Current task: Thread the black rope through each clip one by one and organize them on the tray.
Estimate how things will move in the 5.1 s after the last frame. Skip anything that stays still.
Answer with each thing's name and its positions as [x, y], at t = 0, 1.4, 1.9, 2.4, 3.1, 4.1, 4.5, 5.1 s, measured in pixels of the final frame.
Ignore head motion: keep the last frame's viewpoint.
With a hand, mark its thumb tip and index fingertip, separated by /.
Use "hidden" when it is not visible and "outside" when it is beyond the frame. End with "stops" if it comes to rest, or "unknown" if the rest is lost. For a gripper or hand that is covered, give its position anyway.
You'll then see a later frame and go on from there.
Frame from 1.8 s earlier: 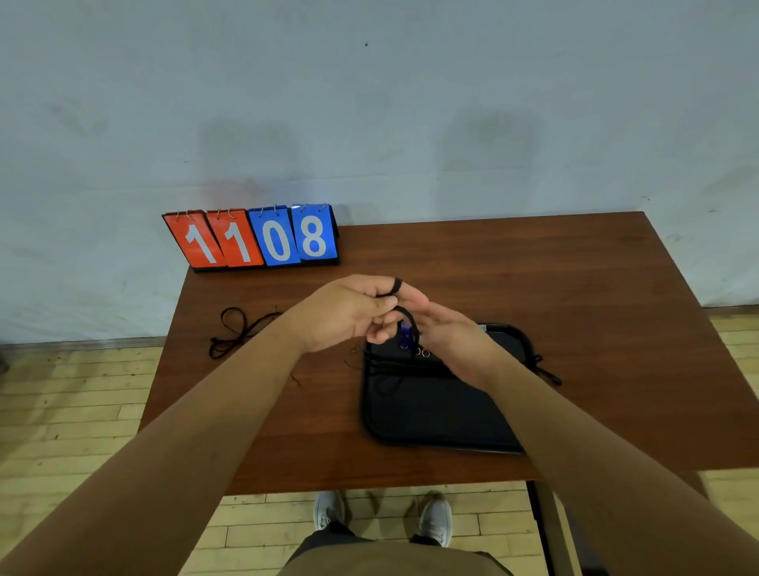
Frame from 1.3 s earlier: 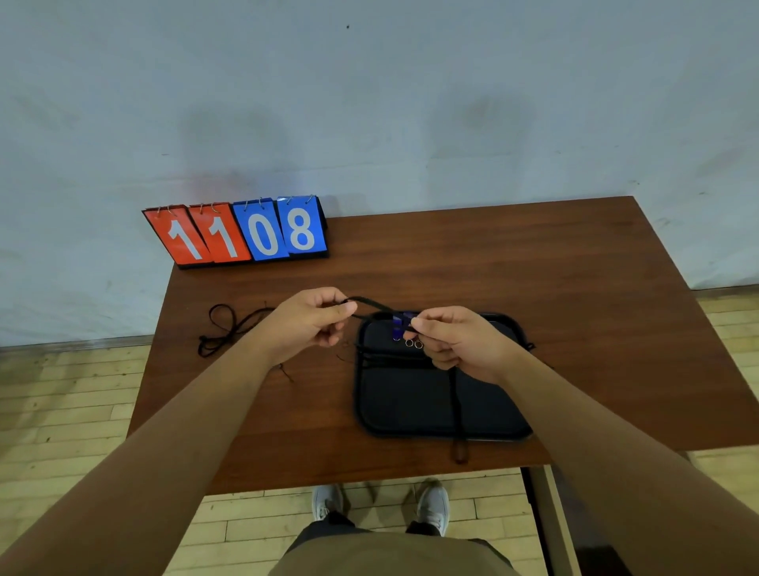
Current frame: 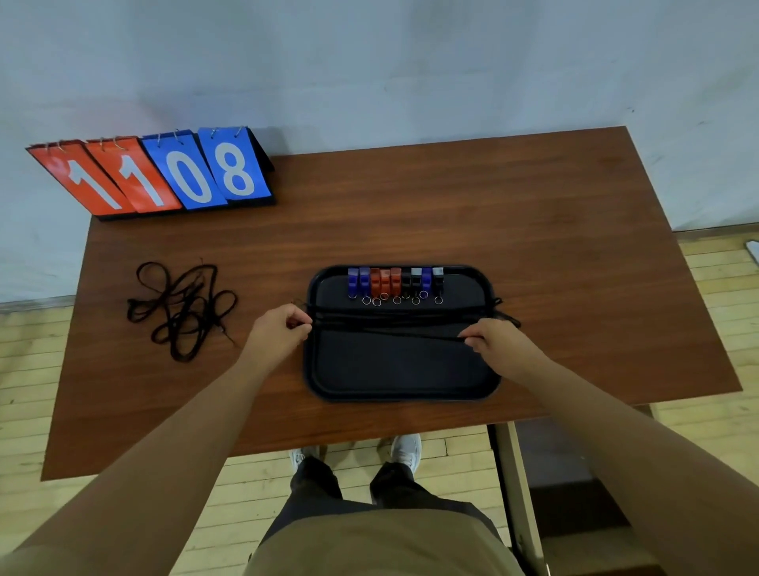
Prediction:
black rope: hidden hidden hidden [209, 327] [178, 255] [207, 210] [198, 232] [227, 223]
left hand: [307, 327]/[309, 326] [290, 324]/[291, 320] [174, 330]/[178, 327] [186, 331]/[191, 324] [136, 276]/[143, 285] [171, 261]/[188, 277] [182, 253]/[170, 248] [208, 256]/[223, 267]
right hand: [471, 336]/[461, 332] [465, 322]/[470, 309] [260, 312]/[271, 297] [230, 323]/[232, 317] [172, 239]/[173, 245] [171, 139]/[165, 157] [186, 145]/[174, 164] [255, 155]/[241, 172]

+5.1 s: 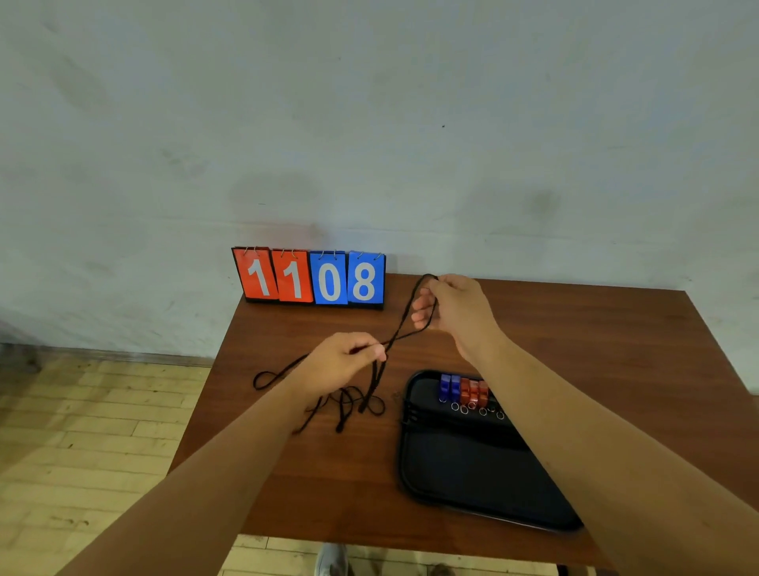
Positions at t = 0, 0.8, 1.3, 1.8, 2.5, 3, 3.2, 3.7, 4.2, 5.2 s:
black rope: [401, 327] [394, 323] [430, 383] [488, 440] [490, 446] [487, 444] [486, 443] hidden hidden hidden
black rope: hidden [354, 399] [354, 399] [354, 399] [354, 399] [354, 399] [354, 399] [354, 399] [342, 397] [354, 330]
left hand: [382, 347]/[390, 357] [373, 299]/[375, 305] [383, 361]/[392, 369] [415, 415]/[414, 419] [416, 434]/[416, 430] [416, 431]/[417, 428] [419, 433]/[417, 419] [325, 400]/[323, 396] [316, 405]/[315, 391] [344, 334]/[346, 341]
right hand: [432, 285]/[421, 295] [403, 328]/[390, 338] [479, 395]/[469, 391] [567, 455]/[554, 453] [572, 458]/[566, 458] [569, 464]/[568, 460] [568, 468]/[568, 458] [433, 404]/[434, 396] [364, 416]/[368, 397] [367, 304]/[367, 307]

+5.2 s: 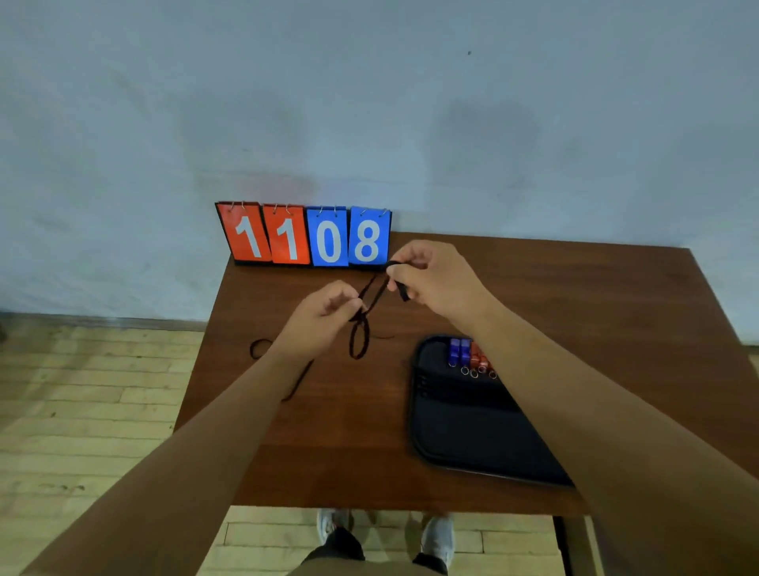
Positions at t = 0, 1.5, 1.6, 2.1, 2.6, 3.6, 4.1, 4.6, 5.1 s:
black rope: [372, 297] [401, 331] [398, 338] [415, 301] [425, 296] [507, 402] [508, 413] [505, 408] [497, 411]
left hand: [360, 301]/[363, 309] [384, 288]/[392, 282] [384, 284]/[394, 283] [383, 261]/[386, 259] [363, 270]/[379, 277] [417, 386]/[420, 388] [421, 402]/[420, 398] [419, 399]/[420, 394] [389, 391]/[383, 381]
right hand: [390, 269]/[389, 271] [414, 277]/[406, 289] [413, 282]/[405, 294] [410, 267]/[415, 287] [448, 300]/[437, 307] [597, 417]/[590, 417] [596, 422]/[595, 427] [594, 419]/[588, 417] [580, 403]/[573, 391]

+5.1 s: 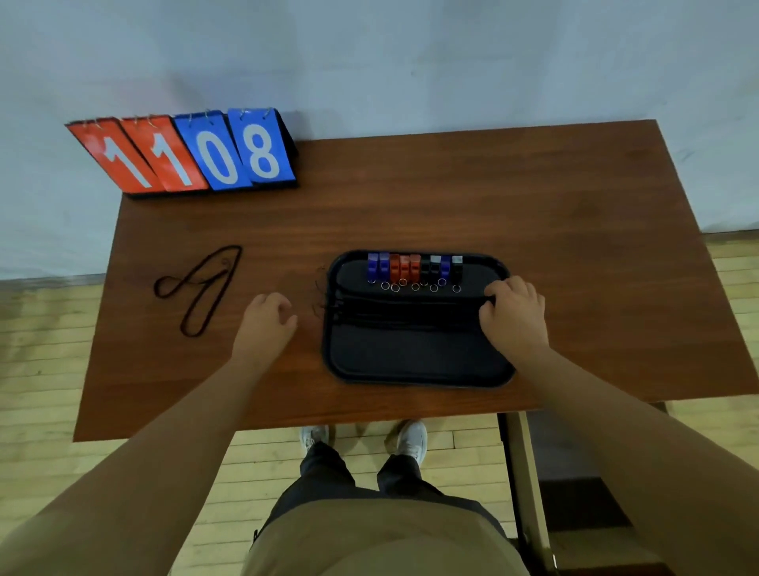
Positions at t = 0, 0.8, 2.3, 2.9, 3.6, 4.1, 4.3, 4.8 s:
black rope: [204, 285] [203, 282] [270, 259] [315, 286] [398, 335] [420, 340] [420, 337] [416, 327]
left hand: [294, 316]/[289, 306] [181, 277]/[185, 273] [208, 226]/[221, 216] [234, 252]/[246, 249] [307, 336]/[306, 336] [331, 331]/[333, 327] [332, 333]/[334, 328] [335, 326]/[335, 321]
right hand: [492, 305]/[489, 294] [223, 277]/[228, 263] [297, 273]/[299, 295] [370, 312]/[371, 331] [489, 339]/[478, 342] [512, 352]/[510, 353] [509, 346]/[507, 346] [508, 331]/[504, 326]

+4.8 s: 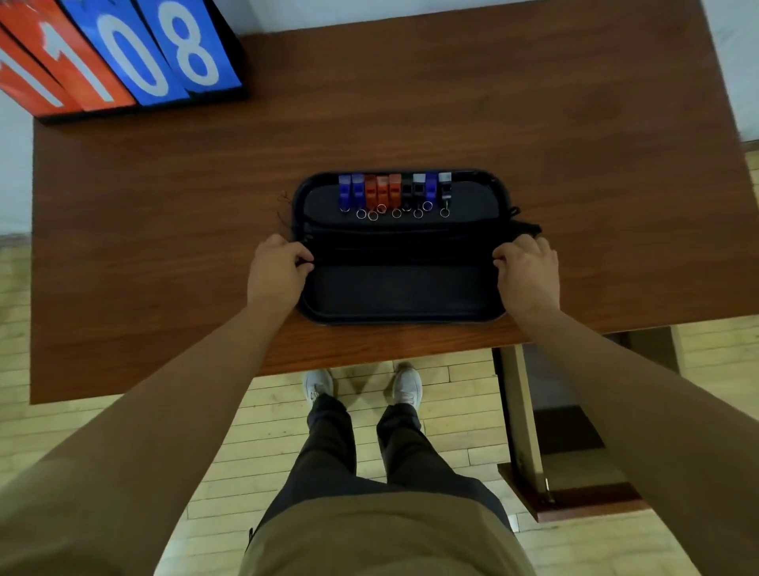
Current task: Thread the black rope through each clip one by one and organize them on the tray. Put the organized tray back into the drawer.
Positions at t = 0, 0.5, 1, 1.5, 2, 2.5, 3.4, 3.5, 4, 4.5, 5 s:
black tray: [401, 247] [401, 247] [405, 250] [403, 249] [386, 255] [364, 238] [373, 238] [377, 236] [409, 252] [503, 360] [624, 397]
left hand: [309, 266]/[308, 260] [304, 266]/[302, 252] [298, 297]/[259, 293] [304, 293]/[290, 302] [287, 266]/[278, 268] [290, 270]/[288, 260] [283, 250]/[285, 245] [285, 248]/[287, 244] [287, 248]/[288, 239] [386, 336]/[393, 328] [524, 390]/[523, 378]
right hand: [506, 259]/[501, 254] [518, 252]/[512, 243] [483, 190]/[490, 162] [480, 193]/[490, 172] [504, 232]/[502, 229] [472, 281]/[463, 285] [457, 239]/[450, 231] [465, 240]/[457, 232] [529, 270]/[514, 263] [631, 411]/[616, 395] [755, 441]/[741, 425]

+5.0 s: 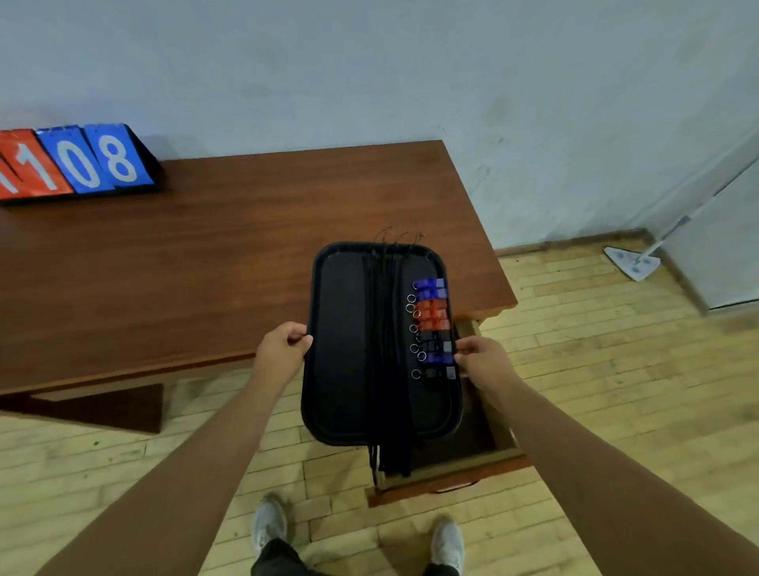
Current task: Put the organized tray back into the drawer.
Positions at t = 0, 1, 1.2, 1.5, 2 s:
black tray: [381, 343] [461, 420] [453, 408] [442, 394] [431, 385]
left hand: [306, 339]/[309, 334] [405, 429]/[405, 424] [398, 418]/[396, 411] [389, 402]/[386, 395] [397, 405]/[382, 390]
right hand: [457, 358]/[450, 350] [529, 427]/[521, 422] [519, 419]/[512, 415] [501, 397]/[495, 393] [484, 387]/[476, 387]

